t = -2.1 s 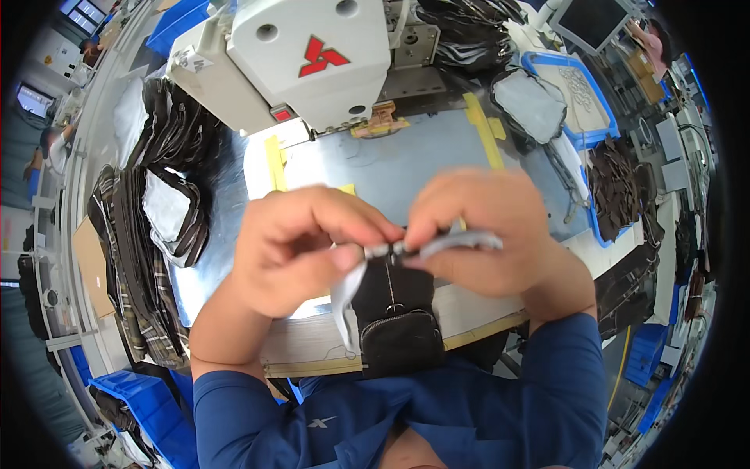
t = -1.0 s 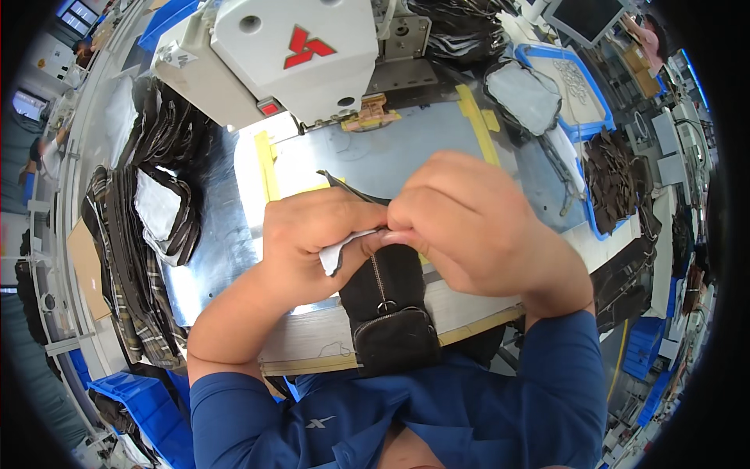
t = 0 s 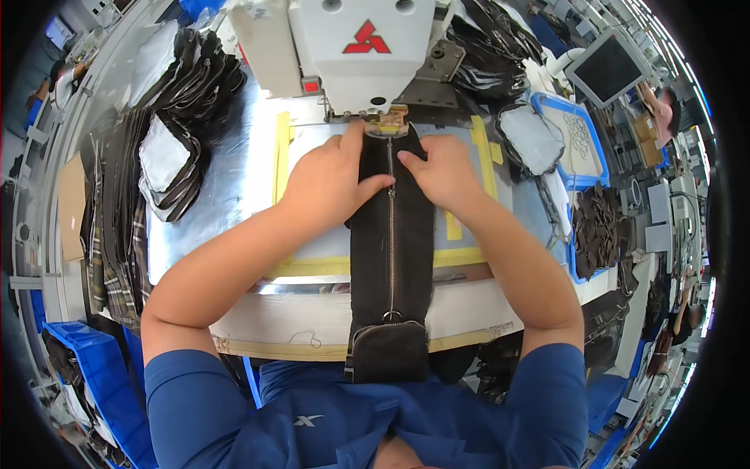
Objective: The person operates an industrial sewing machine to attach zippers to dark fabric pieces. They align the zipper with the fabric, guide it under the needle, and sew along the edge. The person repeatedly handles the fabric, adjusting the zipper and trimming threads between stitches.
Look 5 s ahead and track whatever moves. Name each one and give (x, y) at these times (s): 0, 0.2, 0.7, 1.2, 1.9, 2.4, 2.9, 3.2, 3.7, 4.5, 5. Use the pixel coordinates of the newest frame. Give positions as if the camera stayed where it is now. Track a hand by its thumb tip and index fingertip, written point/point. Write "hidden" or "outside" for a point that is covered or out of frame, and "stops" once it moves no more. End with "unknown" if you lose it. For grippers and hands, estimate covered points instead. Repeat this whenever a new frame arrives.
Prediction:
small brown leather tab: hidden hidden hidden hidden hidden hidden hidden hidden (584, 210) (398, 143) (391, 147)
left hand: (387, 184)/(355, 135) (393, 217)/(390, 151) (393, 225)/(388, 154) (394, 227)/(392, 156) (391, 228)/(391, 156) (389, 227)/(388, 155) (383, 228)/(386, 154) (371, 224)/(379, 154) (382, 223)/(389, 156) (395, 231)/(399, 188) (394, 230)/(396, 191)
right hand: (403, 155)/(421, 163) (403, 151)/(420, 159) (406, 157)/(422, 163) (395, 206)/(402, 162) (397, 207)/(399, 162) (396, 205)/(399, 161) (390, 206)/(397, 162) (425, 190)/(437, 169) (583, 217)/(588, 206) (416, 160)/(403, 139) (402, 166)/(396, 148)

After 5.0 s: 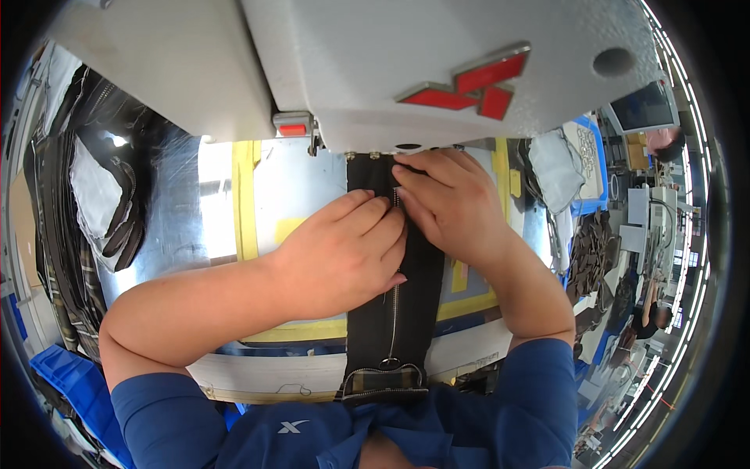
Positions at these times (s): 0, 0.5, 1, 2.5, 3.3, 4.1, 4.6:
long dark zippered fabric panel: (395, 287) (396, 278) (395, 281) (371, 277) (351, 275) (384, 276) (397, 278)
small brown leather tab: (394, 169) (393, 166) (399, 173) (374, 162) (387, 168) (401, 176) (401, 176)
left hand: (391, 277)/(398, 232) (384, 247)/(389, 190) (378, 247)/(384, 186) (368, 236)/(355, 179) (344, 237)/(349, 171) (370, 247)/(384, 206) (385, 257)/(395, 211)
right hand: (406, 195)/(401, 173) (406, 196)/(398, 175) (410, 207)/(404, 191) (385, 190)/(381, 175) (370, 204)/(372, 188) (583, 172)/(584, 173) (589, 167)/(592, 168)

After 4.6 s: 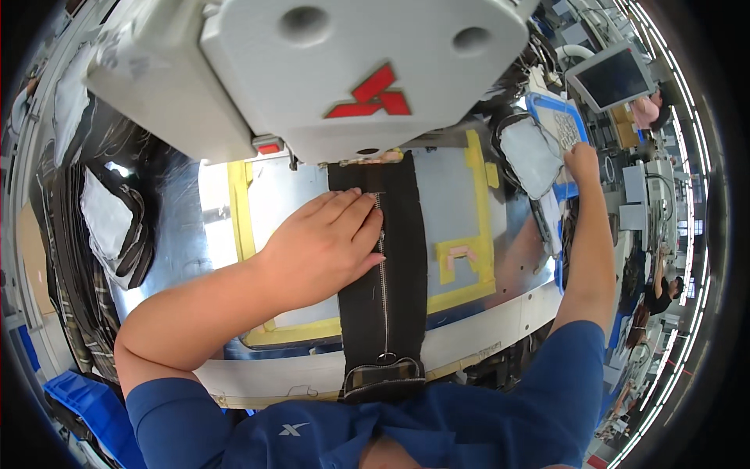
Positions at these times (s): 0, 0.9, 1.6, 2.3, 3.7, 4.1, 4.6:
long dark zippered fabric panel: (384, 276) (383, 275) (382, 274) (383, 274) (353, 273) stops
metal D-ring: (567, 150) (373, 185) hidden hidden hidden hidden hidden
left hand: (371, 258)/(375, 213) (367, 260)/(370, 192) (372, 259)/(372, 189) (364, 257)/(368, 186) (345, 239)/(335, 179) (347, 243)/(334, 177) (347, 255)/(332, 174)
right hand: (572, 150)/(575, 150) (389, 188)/(384, 180) (382, 162)/(383, 162) (391, 193)/(381, 173) (366, 191)/(359, 176) (353, 214)/(356, 176) (346, 235)/(355, 171)

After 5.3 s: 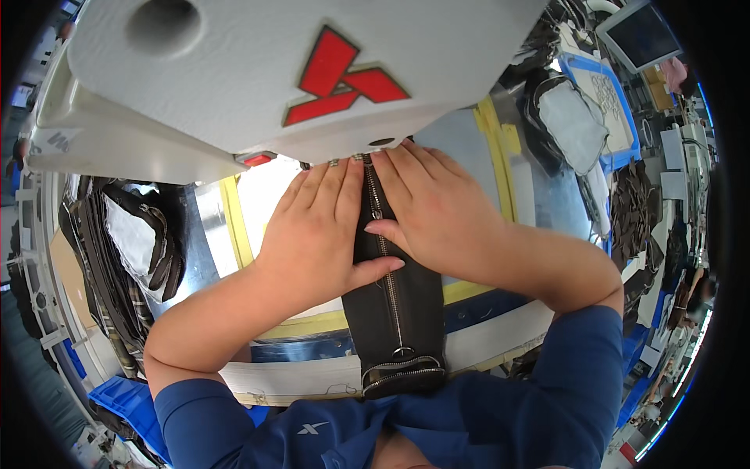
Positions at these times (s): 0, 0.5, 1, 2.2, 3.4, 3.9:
long dark zippered fabric panel: (390, 277) (390, 277) (390, 280) (397, 337) stops
small zippered pouch with gray lining: (570, 123) (570, 123) (570, 123) (382, 292) (379, 273) (377, 270)
left hand: (387, 263)/(353, 160) (389, 253)/(358, 157) (384, 254)/(355, 158) (367, 241)/(364, 179) (360, 247)/(362, 228) (361, 238)/(364, 228)
right hand: (375, 227)/(381, 154) (378, 227)/(382, 155) (379, 228)/(384, 176) (403, 257)/(408, 223) (398, 238)/(395, 231) (388, 235)/(387, 223)

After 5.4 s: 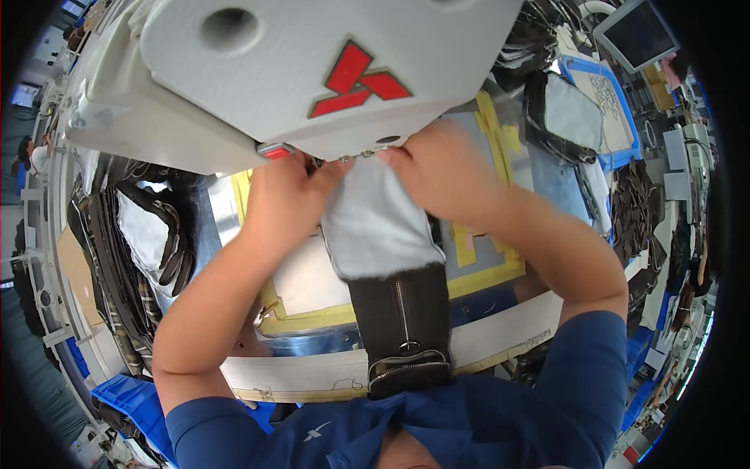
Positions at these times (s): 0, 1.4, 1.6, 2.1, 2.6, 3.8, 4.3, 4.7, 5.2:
small zippered pouch with gray lining: (379, 213) (374, 246) (372, 245) (373, 252) (372, 258) (383, 199) (376, 187) (381, 192) (391, 190)
left hand: (334, 174)/(320, 160) (324, 222)/(313, 211) (321, 241)/(316, 238) (354, 243)/(350, 219) (353, 232)/(352, 221) (331, 163)/(327, 141) (326, 153)/(327, 131) (336, 154)/(329, 133) (331, 159)/(327, 137)
right hand: (384, 152)/(391, 150) (414, 214)/(408, 200) (418, 229)/(405, 214) (405, 229)/(391, 213) (394, 223)/(383, 212) (387, 140)/(397, 140) (379, 131)/(387, 127) (380, 130)/(388, 125) (393, 131)/(404, 126)

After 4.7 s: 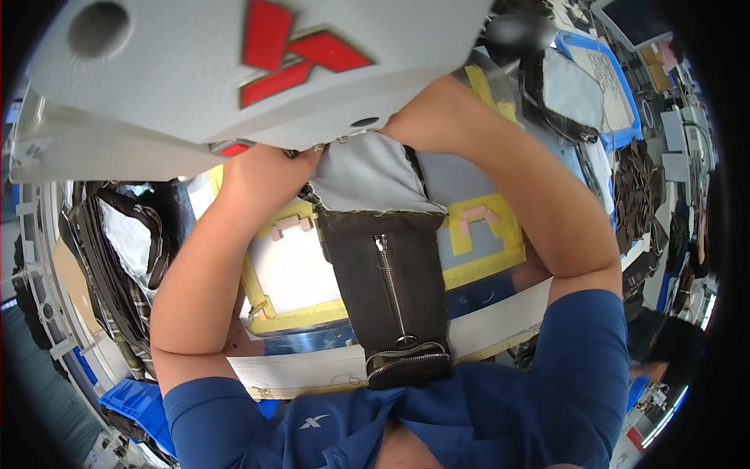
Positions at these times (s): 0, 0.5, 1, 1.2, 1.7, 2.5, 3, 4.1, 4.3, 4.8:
small zippered pouch with gray lining: (369, 176) (379, 173) (383, 173) (382, 172) (385, 170) (378, 179) (364, 181) (352, 184) (351, 186) (371, 181)
left hand: (319, 138)/(312, 117) (314, 144)/(309, 121) (321, 146)/(314, 123) (318, 144)/(312, 120) (319, 144)/(310, 121) (398, 263)/(377, 199) (371, 263)/(387, 200) (359, 262)/(375, 200) (358, 264)/(373, 201) (383, 278)/(406, 204)
right hand: (365, 111)/(373, 105) (378, 111)/(391, 105) (382, 111)/(394, 107) (383, 112)/(395, 107) (388, 114)/(400, 109) (395, 108)/(405, 109) (384, 109)/(386, 104) (367, 130)/(365, 106) (375, 128)/(360, 103) (400, 107)/(400, 104)

